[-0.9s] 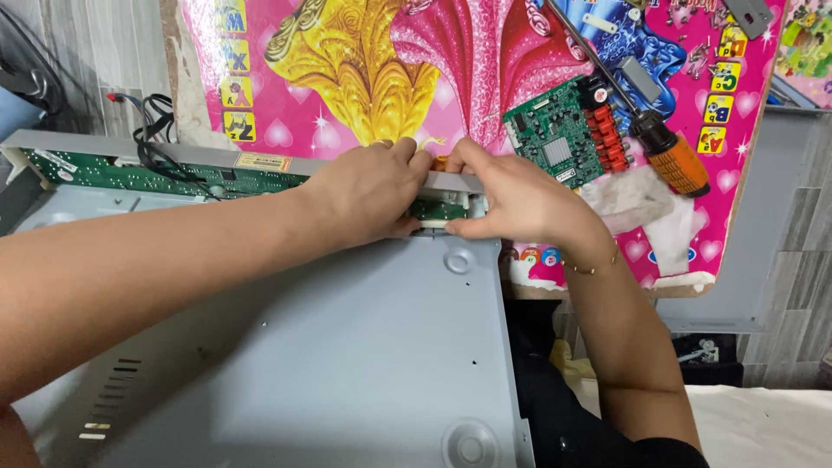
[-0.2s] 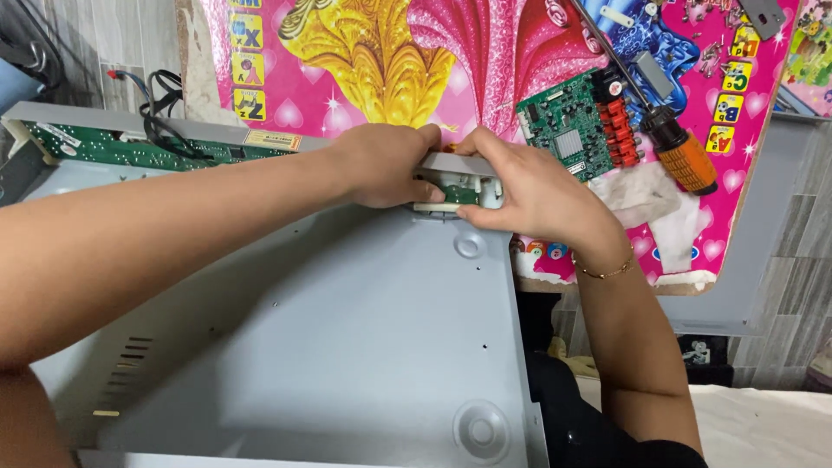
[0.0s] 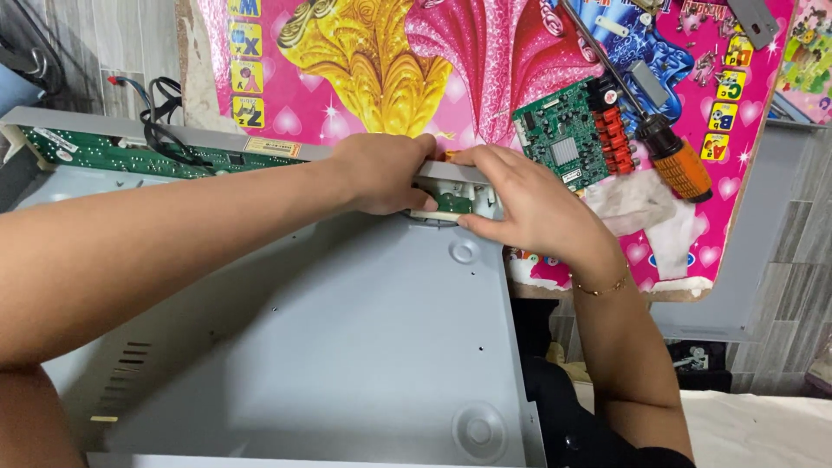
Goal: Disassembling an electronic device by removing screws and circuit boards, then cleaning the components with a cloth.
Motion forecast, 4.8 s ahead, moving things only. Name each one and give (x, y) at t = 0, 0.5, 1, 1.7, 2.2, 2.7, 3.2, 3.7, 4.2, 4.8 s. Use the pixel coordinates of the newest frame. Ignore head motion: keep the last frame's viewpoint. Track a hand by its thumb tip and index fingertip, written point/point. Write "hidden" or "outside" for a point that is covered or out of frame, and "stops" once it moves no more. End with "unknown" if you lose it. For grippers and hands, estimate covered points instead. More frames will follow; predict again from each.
gray metal device chassis: (286, 309) (292, 286) (311, 210) (307, 205) (261, 210) (239, 197) (236, 197) (230, 199) stops
white cleaning cloth: (671, 239) (671, 239) (671, 239) (682, 255) (677, 227) (412, 62) (378, 27) (374, 47) (386, 42) (407, 56)
stained grayish wipe: (627, 202) (627, 202) (627, 202) (654, 257) (528, 293) stops
left hand: (428, 204)/(426, 161) (392, 129)/(390, 98) (314, 8)/outside (300, 64)/(256, 70) (288, 44)/(272, 14) (279, 29)/outside (275, 31)/outside (268, 32)/outside stops
right hand: (467, 224)/(459, 164) (523, 252)/(504, 239) (523, 225)/(506, 197) (663, 300)/(681, 276) (689, 257)/(700, 255) (436, 94)/(402, 59) (387, 45)/(369, 6) (385, 41)/(362, 3) (412, 49)/outside (419, 56)/(405, 39)

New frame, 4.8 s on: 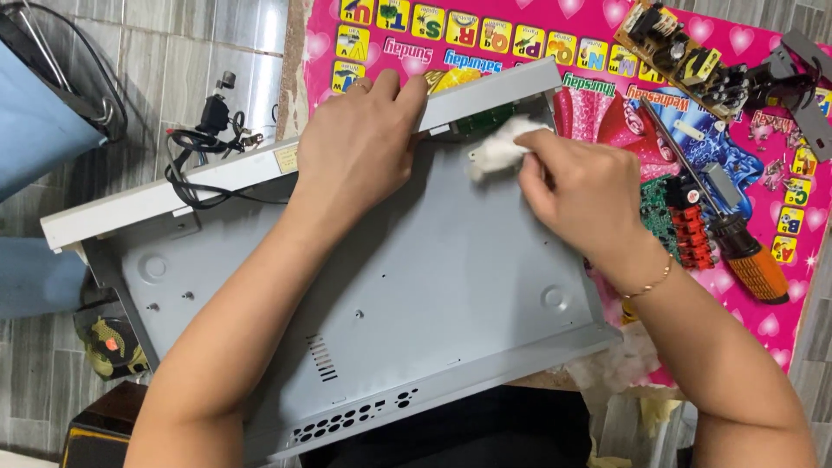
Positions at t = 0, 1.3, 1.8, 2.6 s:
gray metal device chassis: (346, 263) (339, 260) (338, 259) (366, 263)
white cleaning cloth: (504, 147) (466, 152) (461, 132) (507, 180)
left hand: (400, 125)/(402, 85) (398, 125)/(399, 88) (396, 124)/(398, 85) (383, 138)/(386, 98)
right hand: (534, 155)/(524, 140) (485, 158)/(471, 139) (497, 140)/(483, 120) (581, 204)/(558, 181)

